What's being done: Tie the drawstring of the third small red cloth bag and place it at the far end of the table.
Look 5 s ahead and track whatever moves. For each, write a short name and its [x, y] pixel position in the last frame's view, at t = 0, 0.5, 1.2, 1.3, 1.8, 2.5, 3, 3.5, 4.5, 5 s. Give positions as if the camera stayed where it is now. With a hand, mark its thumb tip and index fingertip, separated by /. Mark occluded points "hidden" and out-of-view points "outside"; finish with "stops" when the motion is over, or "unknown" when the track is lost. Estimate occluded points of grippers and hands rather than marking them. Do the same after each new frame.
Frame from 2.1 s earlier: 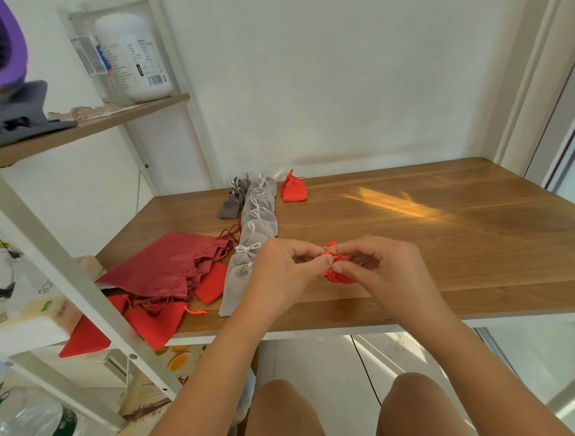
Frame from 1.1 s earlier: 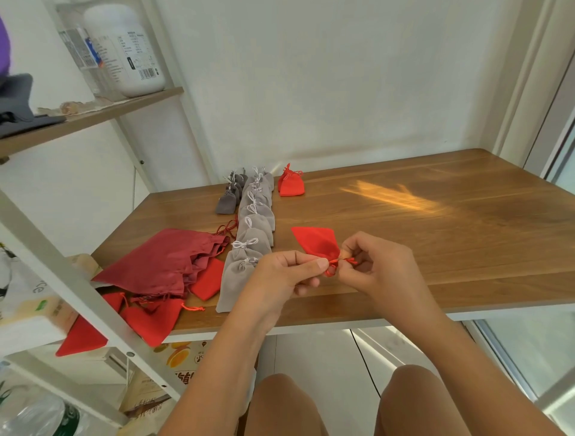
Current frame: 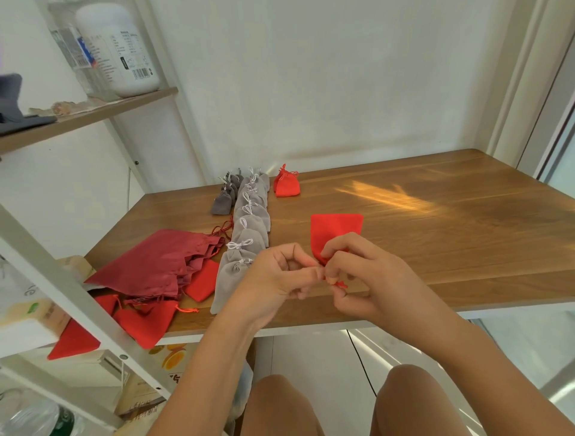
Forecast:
small red drawstring bag: [333, 230] [360, 261] [363, 251] [361, 258] [355, 266] [364, 300] [370, 331] [364, 345] [343, 305] [335, 267]
left hand: [330, 278]/[319, 275] [336, 274]/[328, 265] [335, 255]/[320, 251] [339, 262]/[324, 257] [331, 265]/[341, 256] [322, 255]/[326, 250] [326, 260]/[327, 251] [335, 273]/[332, 268] [332, 272]/[331, 283] [326, 246]/[319, 242]
right hand: [333, 289]/[332, 284] [335, 278]/[331, 257] [332, 255]/[343, 243] [335, 260]/[346, 249] [330, 271]/[343, 261] [334, 262]/[351, 247] [338, 271]/[366, 253] [339, 283]/[364, 264] [339, 266]/[359, 260] [325, 232]/[338, 227]

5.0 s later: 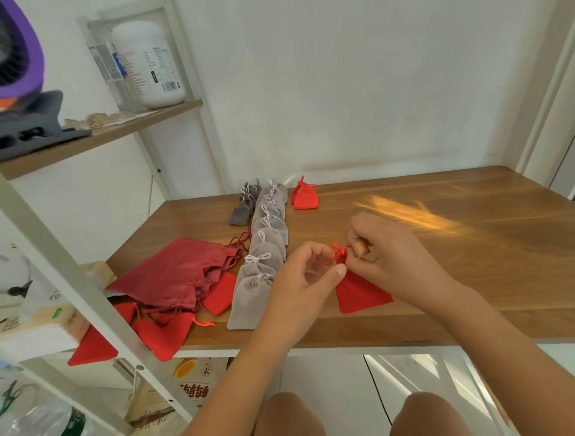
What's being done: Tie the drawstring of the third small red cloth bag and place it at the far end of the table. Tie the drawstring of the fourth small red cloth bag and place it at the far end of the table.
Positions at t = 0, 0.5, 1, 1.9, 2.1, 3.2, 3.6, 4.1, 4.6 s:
small red drawstring bag: [358, 290] [310, 209] [308, 200] stops
small red drawstring bag: [220, 294] [220, 294] [220, 294] [220, 294] [220, 294] [193, 208] [188, 258] [171, 259] [171, 259]
light gray drawstring bag: [251, 304] [251, 304] [251, 304] [251, 304] [251, 304] [251, 304] [251, 304] [249, 297] [242, 266]
light gray drawstring bag: [257, 269] [257, 269] [257, 269] [257, 269] [257, 269] [257, 255] [258, 254] [273, 244] [277, 262]
left hand: [350, 267]/[342, 262] [302, 205]/[304, 206] [301, 195]/[301, 196] [240, 232]/[234, 230] [209, 290]/[201, 281] [162, 215]/[169, 213] [185, 263]/[187, 245] [240, 286]/[237, 286] [229, 267]/[240, 264]
right hand: [348, 252]/[364, 249] [333, 208]/[333, 195] [334, 227]/[335, 208] [326, 240]/[327, 222] [321, 244]/[324, 226] [263, 273]/[281, 249] [267, 268]/[283, 259] [291, 238]/[291, 229] [273, 244]/[271, 235]

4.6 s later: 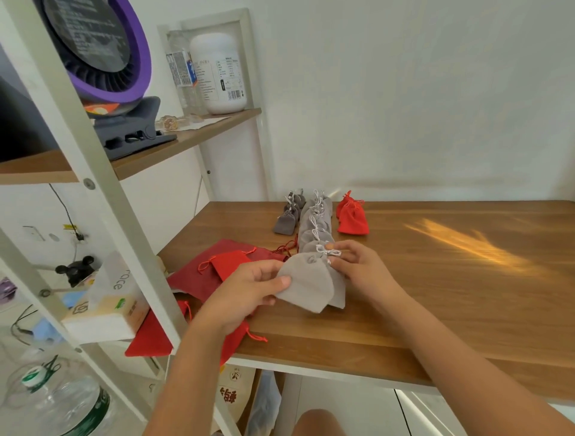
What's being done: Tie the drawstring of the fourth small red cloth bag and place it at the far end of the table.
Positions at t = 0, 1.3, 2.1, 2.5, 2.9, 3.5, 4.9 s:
small red drawstring bag: [230, 264] [238, 251] [429, 282] [468, 356] [459, 351] [461, 342] [435, 320]
light gray drawstring bag: [305, 282] [322, 319] stops
left hand: [290, 281]/[299, 279] [230, 252]/[229, 252] [425, 297]/[413, 276] [419, 314]/[423, 304] [380, 294]/[399, 286] [381, 293]/[413, 289] [356, 231]/[389, 246]
right hand: [327, 260]/[326, 251] [348, 286]/[340, 271] [455, 271]/[419, 283] [477, 306]/[451, 300] [485, 295]/[453, 294] [484, 291]/[478, 282] [525, 273]/[478, 254]

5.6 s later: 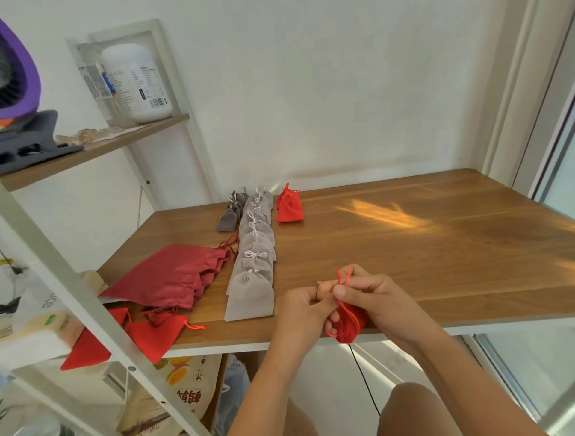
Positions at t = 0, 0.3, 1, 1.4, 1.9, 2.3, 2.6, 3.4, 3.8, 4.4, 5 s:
small red drawstring bag: [349, 322] [352, 319] [345, 316] [350, 313] [337, 291] [339, 297] [335, 297] [344, 272] [336, 256] [327, 274] [320, 276]
left hand: [339, 292]/[341, 311] [338, 291]/[349, 308] [334, 289]/[344, 303] [340, 296]/[346, 294] [336, 313]/[332, 311] [338, 309]/[338, 307] [338, 302]/[340, 294] [336, 296]/[330, 305] [318, 277]/[308, 291] [304, 280]/[309, 291] [318, 286]/[320, 283]
right hand: [328, 288]/[327, 301] [323, 283]/[309, 282] [342, 303]/[335, 292] [349, 301]/[343, 292] [341, 317]/[351, 296] [338, 314]/[344, 300] [337, 308]/[343, 301] [375, 271]/[383, 261] [364, 263]/[377, 258] [362, 269]/[378, 265] [340, 278]/[332, 269]

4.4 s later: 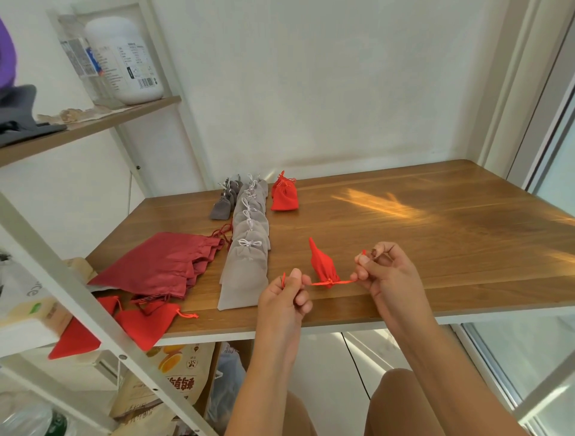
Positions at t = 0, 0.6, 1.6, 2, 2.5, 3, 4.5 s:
small red drawstring bag: [323, 263] [316, 266] [323, 278] [320, 282] [335, 292] [346, 300] [331, 301]
left hand: [299, 269]/[305, 280] [314, 275]/[315, 272] [321, 272]/[328, 287] [316, 276]/[326, 286] [323, 292]/[322, 282] [326, 285]/[327, 281] [317, 272]/[319, 271]
right hand: [358, 258]/[375, 255] [336, 268]/[328, 258] [324, 291]/[311, 274] [333, 276]/[326, 275] [342, 291]/[333, 287] [329, 287]/[323, 276] [334, 270]/[332, 270]

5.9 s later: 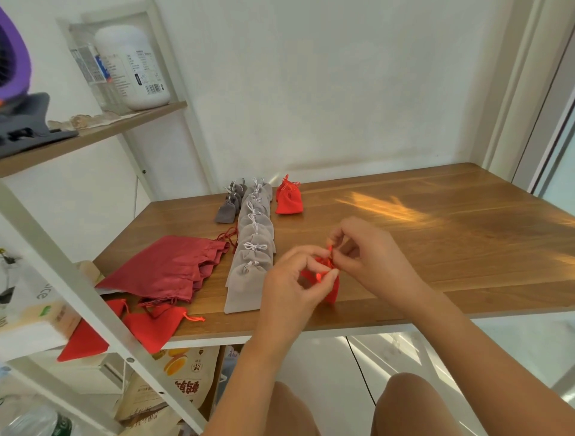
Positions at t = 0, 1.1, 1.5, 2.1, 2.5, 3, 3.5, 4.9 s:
small red drawstring bag: [326, 280] [327, 320] [326, 313] [325, 306] [327, 307] [327, 301] [343, 317] [353, 340]
left hand: [333, 272]/[329, 275] [329, 313]/[330, 313] [318, 296]/[321, 308] [317, 290]/[324, 294] [320, 296]/[325, 292] [326, 302]/[315, 295] [324, 297]/[325, 289] [336, 296]/[338, 290]
right hand: [334, 255]/[331, 249] [315, 298]/[311, 295] [319, 294]/[309, 293] [326, 290]/[325, 295] [330, 298]/[325, 301] [331, 302]/[327, 303] [322, 313]/[328, 302] [341, 302]/[365, 277]

